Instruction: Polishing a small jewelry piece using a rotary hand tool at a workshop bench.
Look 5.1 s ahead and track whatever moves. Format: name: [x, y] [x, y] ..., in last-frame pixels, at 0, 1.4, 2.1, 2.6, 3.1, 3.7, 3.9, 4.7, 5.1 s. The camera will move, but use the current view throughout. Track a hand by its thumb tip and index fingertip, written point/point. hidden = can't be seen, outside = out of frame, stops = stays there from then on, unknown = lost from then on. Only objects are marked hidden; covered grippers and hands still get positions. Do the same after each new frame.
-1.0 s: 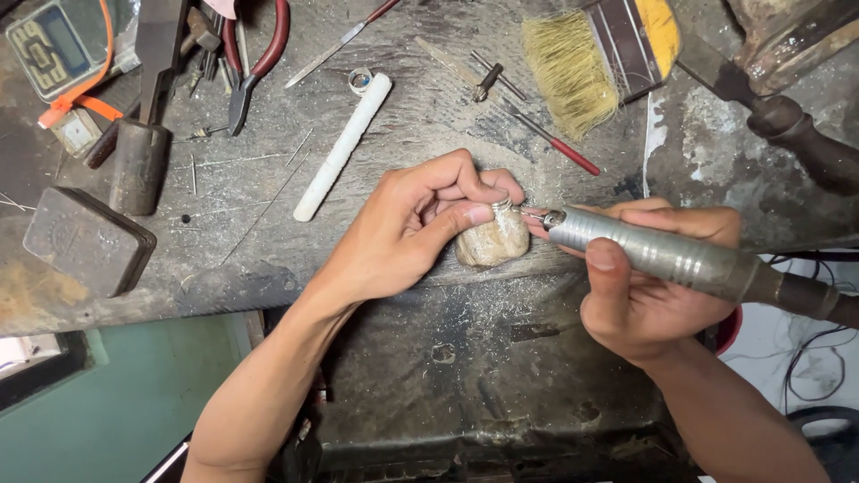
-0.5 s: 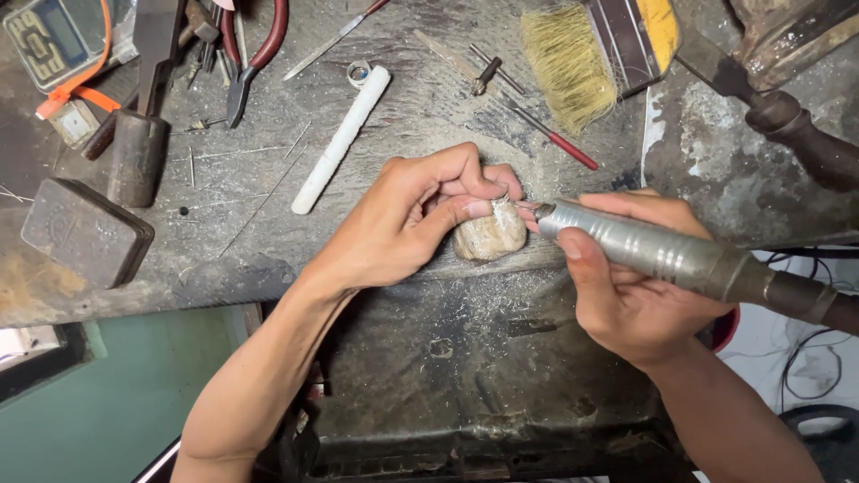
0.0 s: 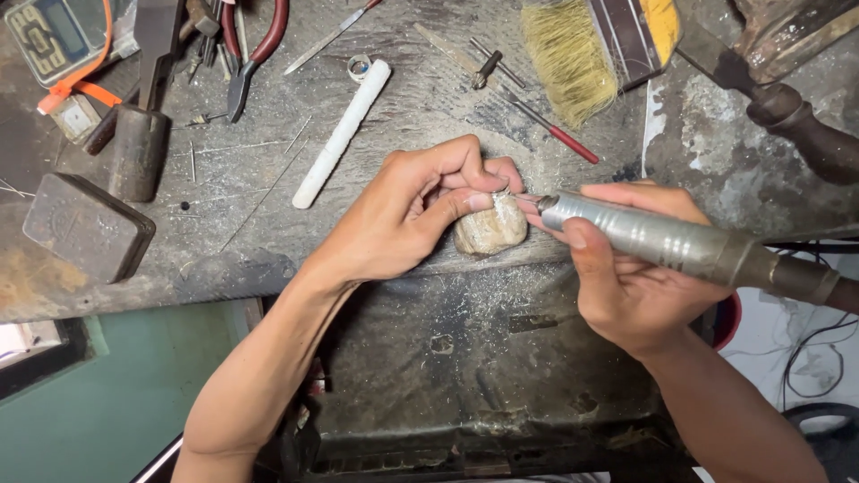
silver rotary tool handpiece: [658, 241] [654, 243] [660, 245] [655, 239] [645, 247] [673, 249] [675, 250] [640, 273] [615, 288]
small silver ring: [502, 193] [502, 195] [501, 192] [502, 192] [500, 192] [500, 189] [499, 188] [459, 182] [423, 186]
left hand: [492, 191]/[479, 204] [493, 191]/[477, 204] [494, 191]/[475, 201] [493, 186]/[474, 199] [493, 186]/[473, 203] [488, 188]/[488, 194] [487, 187]/[492, 191] [457, 189]/[459, 169] [385, 218]/[392, 192]
right hand: [573, 222]/[605, 189] [561, 227]/[589, 195] [574, 229]/[605, 199] [575, 234]/[597, 196] [554, 234]/[580, 198] [584, 237]/[611, 203] [598, 239]/[624, 200] [577, 268]/[600, 218] [554, 288]/[566, 243]

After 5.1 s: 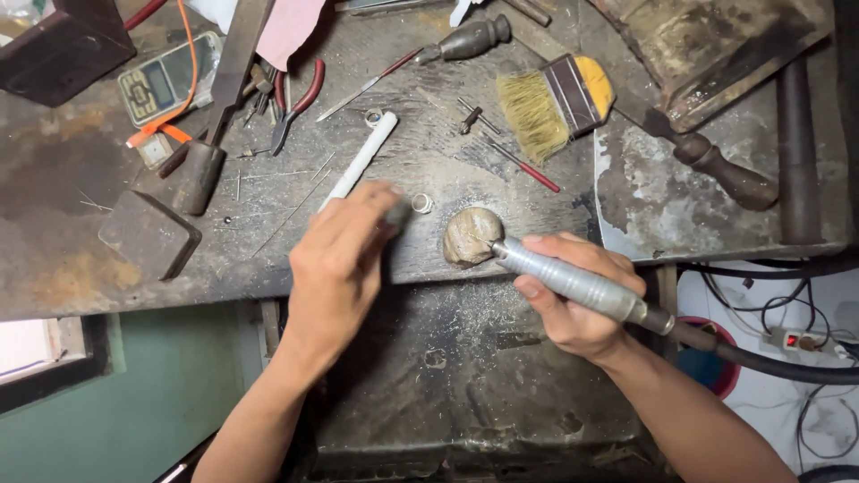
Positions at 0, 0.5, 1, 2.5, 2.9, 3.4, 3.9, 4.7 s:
silver rotary tool handpiece: [569, 282] [565, 285] [558, 293] [614, 231] [600, 234] [594, 240] [587, 247] [586, 247]
small silver ring: [421, 204] [421, 204] [421, 204] [482, 201] stops
white wax candle stick: [358, 164] [400, 184] [457, 245] [353, 172] stops
left hand: [390, 222]/[395, 201] [388, 209]/[384, 190] [438, 265]/[446, 244] [477, 203]/[488, 190] [470, 207]/[461, 215] [469, 209]/[455, 213] stops
right hand: [521, 281]/[531, 247] [513, 276]/[521, 248] [506, 286]/[512, 260] [573, 225]/[587, 203] [552, 230]/[579, 209] [544, 234]/[580, 210] [523, 243]/[550, 215] [517, 241]/[542, 211]

